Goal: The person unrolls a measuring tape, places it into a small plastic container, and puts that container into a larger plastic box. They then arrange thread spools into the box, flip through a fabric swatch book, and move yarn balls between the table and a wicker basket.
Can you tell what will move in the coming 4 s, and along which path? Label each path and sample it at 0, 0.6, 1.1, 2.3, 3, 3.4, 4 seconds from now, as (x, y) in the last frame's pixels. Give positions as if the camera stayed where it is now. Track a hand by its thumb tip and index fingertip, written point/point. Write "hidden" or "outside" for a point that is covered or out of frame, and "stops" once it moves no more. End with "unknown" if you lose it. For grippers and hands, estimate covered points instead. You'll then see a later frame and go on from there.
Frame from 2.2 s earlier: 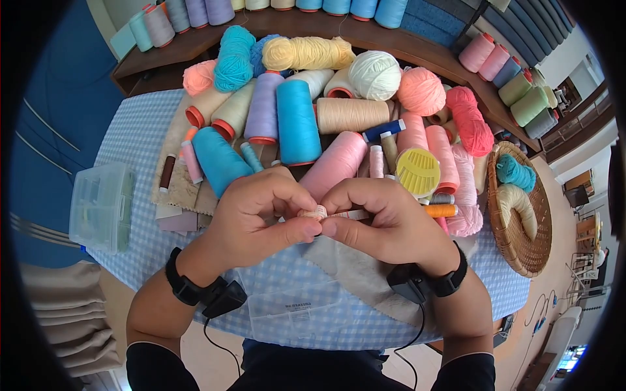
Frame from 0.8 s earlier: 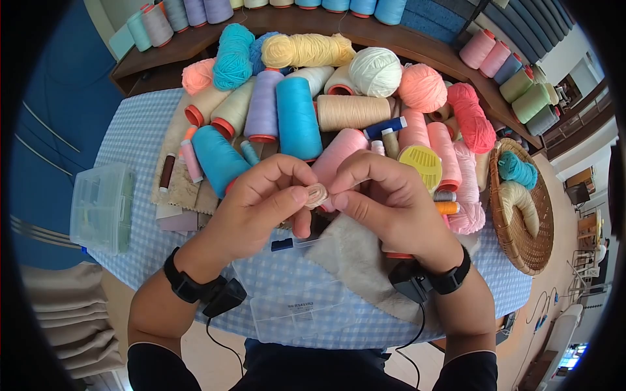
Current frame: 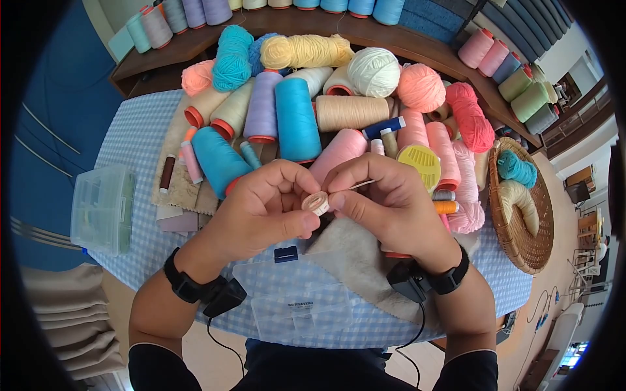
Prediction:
rolled measuring tape: (315, 203) (314, 204) (314, 211) (310, 220) (313, 215) (314, 216) (336, 219)
left hand: (309, 211)/(318, 190) (303, 211)/(319, 192) (300, 219)/(318, 199) (305, 225)/(318, 190) (303, 212)/(305, 200) (303, 211)/(309, 198) (292, 208)/(314, 169)
right hand: (334, 200)/(330, 188) (337, 204)/(334, 192) (336, 214)/(335, 203) (325, 227)/(314, 211) (330, 218)/(321, 208) (330, 220)/(323, 212) (334, 251)/(323, 208)

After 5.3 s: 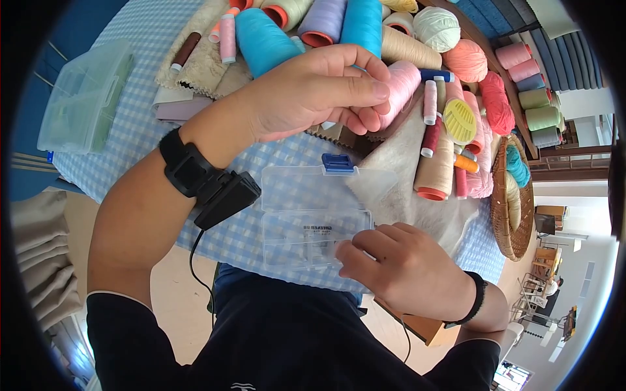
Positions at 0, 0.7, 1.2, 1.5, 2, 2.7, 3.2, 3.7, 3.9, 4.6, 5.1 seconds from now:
rolled measuring tape: hidden (340, 250) (340, 250) (340, 250) (340, 250) (340, 250) (340, 250) hidden hidden hidden (310, 176)
small clear container with blue latch: (315, 217) (315, 217) (315, 217) (315, 217) (315, 217) (315, 217) (315, 217) (318, 245) (314, 243) (305, 240) (267, 169)
small pale pink thread spool: (430, 102) (430, 102) (429, 103) (431, 133) (324, 261) (422, 95) stops
left hand: (380, 85)/(390, 84) (381, 76)/(384, 77) (368, 53)/(370, 58) (354, 32)/(368, 39) (351, 30)/(366, 40) (377, 193)/(375, 166) (316, 205)/(333, 163) (293, 283)/(309, 257) (295, 280)/(308, 256) (291, 271)/(304, 254) (222, 223)/(231, 180)
right hand: (364, 270)/(355, 253) (391, 275)/(391, 242) (444, 128)/(446, 83) (440, 170)/(441, 122) (338, 282)/(344, 254) (459, 196)/(476, 164) (407, 254)/(424, 203) (377, 285)/(375, 259) (367, 268)/(361, 251) (334, 269)/(336, 239) (362, 296)/(384, 210)

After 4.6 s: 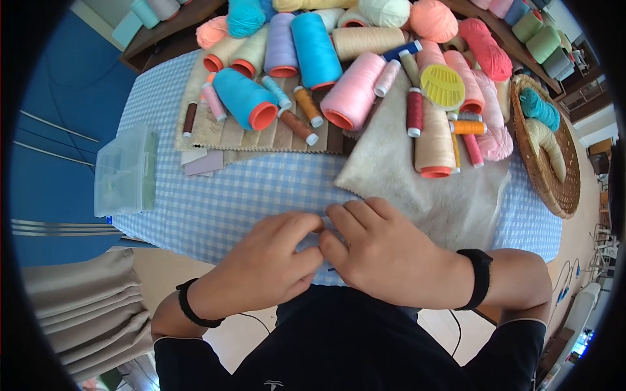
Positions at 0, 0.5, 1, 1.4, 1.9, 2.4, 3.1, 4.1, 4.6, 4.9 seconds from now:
rolled measuring tape: hidden (284, 191) (197, 105) (171, 77) (171, 77) hidden hidden hidden hidden hidden
small clear container with blue latch: (321, 244) (261, 193) (157, 100) (168, 94) stops
large clear plastic box: (125, 172) (125, 172) (125, 172) (125, 172) (130, 176) (122, 181) (354, 269) (354, 250) (359, 246) (354, 245)
clear divider tray: hidden hidden hidden hidden (131, 174) (123, 179) (362, 268) (352, 248) (360, 246) (360, 244)
purple thread spool: hidden hidden hidden hidden hidden hidden (289, 226) (281, 214) (283, 211) (284, 209)
navy thread spool: hidden hidden hidden hidden hidden hidden (416, 254) (424, 237) (429, 228) (429, 228)
neon yellow thread spool: hidden hidden hidden hidden hidden (97, 215) (300, 281) (287, 264) (293, 258) (293, 254)
left hand: (307, 273)/(311, 256) (232, 239)/(226, 208) (160, 94)/(147, 93) (117, 123)/(110, 129) (96, 174)/(101, 183) (71, 196)/(81, 182) (279, 258)/(262, 190) (321, 327)/(352, 310) (324, 332)/(343, 310) (321, 328)/(340, 310)
right hand: (348, 267)/(340, 239) (344, 285)/(334, 203) (348, 294)/(335, 245) (352, 296)/(340, 255) (340, 287)/(330, 243) (299, 294)/(280, 207) (434, 324)/(453, 238) (445, 275)/(446, 251) (460, 234)/(454, 239) (456, 239)/(450, 243)

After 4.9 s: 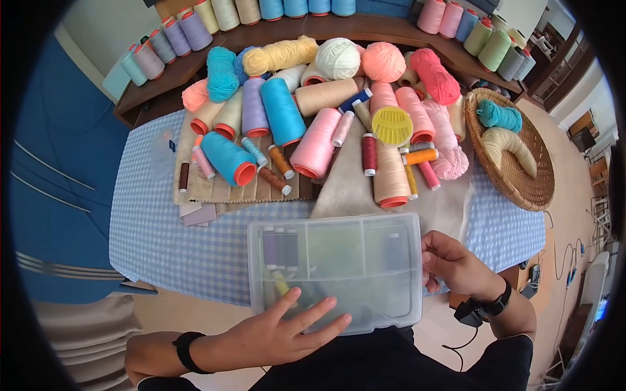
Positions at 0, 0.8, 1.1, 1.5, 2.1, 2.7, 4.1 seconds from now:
large clear plastic box: (335, 274) (336, 272) (336, 271) (336, 268) (335, 263) (328, 262) (332, 268)
clear divider tray: (335, 271) (337, 270) (336, 269) (334, 267) (326, 265) (311, 268) (320, 273)
left hand: (312, 345)/(327, 328) (315, 336)/(320, 323) (313, 339)/(331, 322) (312, 334)/(330, 320) (304, 326)/(309, 316) (318, 325)/(323, 307) (274, 332)/(309, 279)
right hand: (421, 255)/(417, 259) (422, 255)/(418, 260) (422, 255)/(418, 257) (423, 260)/(422, 250) (374, 338)/(360, 321) (375, 331)/(369, 328) (395, 330)/(394, 277)

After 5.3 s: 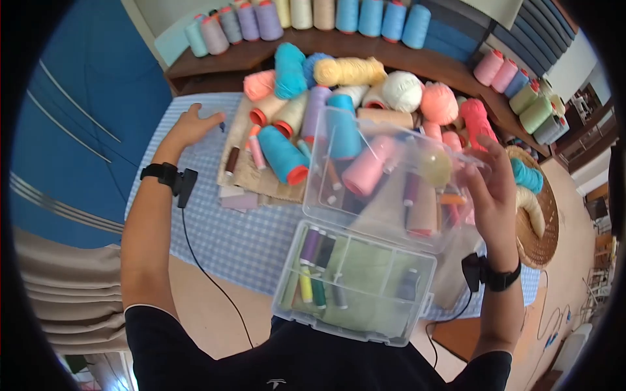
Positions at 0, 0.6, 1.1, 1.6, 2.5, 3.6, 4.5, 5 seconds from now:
rolled measuring tape: hidden hidden hidden (375, 290) (382, 258) (385, 294) (388, 287) (390, 283)
small clear container with blue latch: (209, 131) (213, 117) (264, 149) (373, 278) (366, 247) (368, 282) (372, 267) (378, 270)
clear divider tray: (354, 281) (359, 277) (373, 278) (511, 201) (517, 201) (506, 201) stops
left hand: (219, 113)/(197, 100) (215, 133)/(205, 93) (233, 207)/(246, 117) (331, 294)/(373, 268) (324, 270)/(366, 238) (322, 293)/(355, 263) (313, 308)/(322, 298) (295, 303)/(305, 291)
right hand: (467, 167)/(475, 140) (392, 314)/(387, 294) (412, 313)/(406, 300) (539, 230)/(540, 224) (531, 227)/(535, 211) (387, 311)/(405, 268) (396, 296)/(403, 277) (375, 330)/(372, 321)

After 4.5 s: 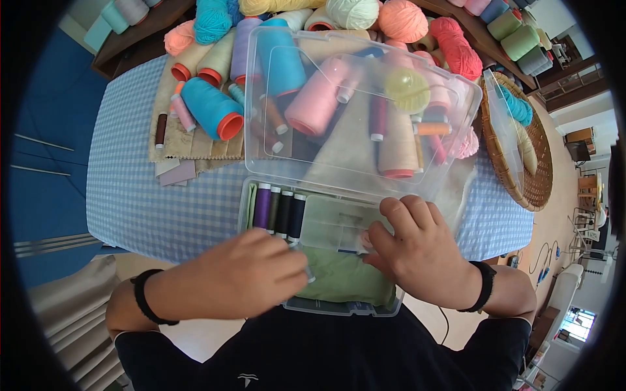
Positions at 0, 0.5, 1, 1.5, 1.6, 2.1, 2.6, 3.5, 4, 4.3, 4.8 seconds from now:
purple thread spool: (262, 207) (262, 207) (262, 207) (262, 207) (262, 207) (257, 201) (303, 270) (255, 280) hidden hidden hidden
neon yellow thread spool: hidden (266, 255) (263, 264) (263, 267) (263, 267) (263, 267) hidden hidden (262, 270) stops
grey thread spool: (308, 274) (299, 268) (283, 266) (286, 265) (286, 265) (286, 265) (286, 265) hidden hidden (283, 282) (285, 277)
left hand: (278, 289)/(286, 275) (255, 288)/(262, 272) (255, 287)/(264, 268) (260, 289)/(275, 267) (254, 274)/(268, 251) (253, 239)/(262, 218) (274, 291)/(273, 285) (243, 278)/(232, 267) (254, 288)/(254, 271) (254, 282)/(253, 265) (258, 287)/(261, 270)
right hand: (378, 258)/(383, 235) (357, 307)/(352, 295) (328, 302)/(311, 282) (335, 307)/(318, 292) (337, 307)/(319, 292) (358, 302)/(341, 288) (367, 303)/(351, 279) (276, 273)/(268, 261) (326, 290)/(307, 275) (321, 300)/(304, 283) (325, 311)/(314, 283)

